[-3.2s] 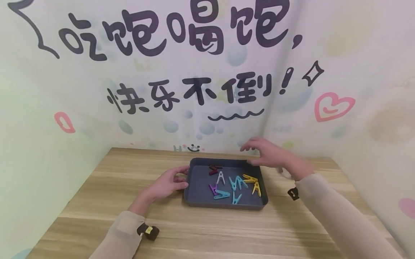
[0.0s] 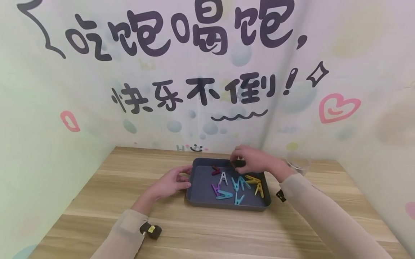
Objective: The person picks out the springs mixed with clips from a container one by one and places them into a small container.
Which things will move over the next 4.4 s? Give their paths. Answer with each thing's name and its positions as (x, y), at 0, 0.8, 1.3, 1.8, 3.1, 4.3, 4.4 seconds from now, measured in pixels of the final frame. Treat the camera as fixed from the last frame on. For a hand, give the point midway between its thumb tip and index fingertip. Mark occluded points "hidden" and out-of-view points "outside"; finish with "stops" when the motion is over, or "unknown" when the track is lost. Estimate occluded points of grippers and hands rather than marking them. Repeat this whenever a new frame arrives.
small brown spring: (233, 164) (247, 163) (260, 160) (273, 158) (301, 156) hidden hidden
right hand: (233, 166) (245, 163) (259, 161) (273, 159) (301, 158) (288, 153) (285, 154)

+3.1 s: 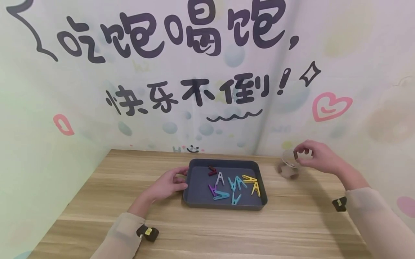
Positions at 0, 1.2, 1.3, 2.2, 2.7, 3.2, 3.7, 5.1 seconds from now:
right hand: (296, 156) (283, 152) (280, 153) (247, 156) (232, 158) (217, 164) (211, 171) (212, 172)

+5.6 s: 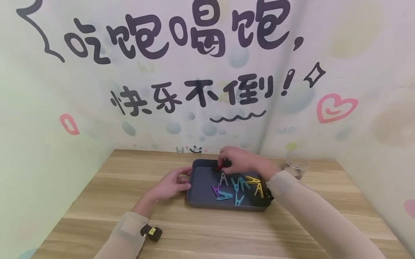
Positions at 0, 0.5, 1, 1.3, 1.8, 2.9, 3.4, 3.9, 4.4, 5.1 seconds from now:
small red spring: (220, 168) (231, 163) (241, 159) (249, 157) (265, 154) (298, 154) hidden hidden hidden hidden
right hand: (221, 169) (230, 164) (240, 161) (248, 159) (263, 157) (297, 157) (297, 155) (287, 152) (268, 152) (241, 154)

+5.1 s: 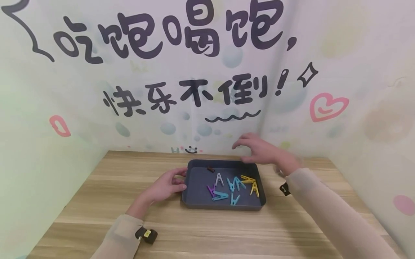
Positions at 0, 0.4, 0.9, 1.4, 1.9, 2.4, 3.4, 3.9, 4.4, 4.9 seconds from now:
small brown spring: (211, 170) (211, 170) (211, 170) (211, 170) (208, 168) (208, 168) (217, 164) (226, 162) (237, 160) (255, 157)
right hand: (236, 154) (224, 157) (212, 162) (209, 168) (209, 170) (209, 170) (217, 166) (225, 164) (237, 161) (254, 159)

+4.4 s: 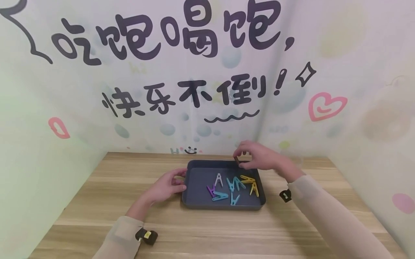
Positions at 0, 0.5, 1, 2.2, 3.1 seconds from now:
small brown spring: (237, 160) (254, 157) (276, 153) hidden hidden
right hand: (236, 161) (253, 159) (275, 155) (294, 154) (292, 156)

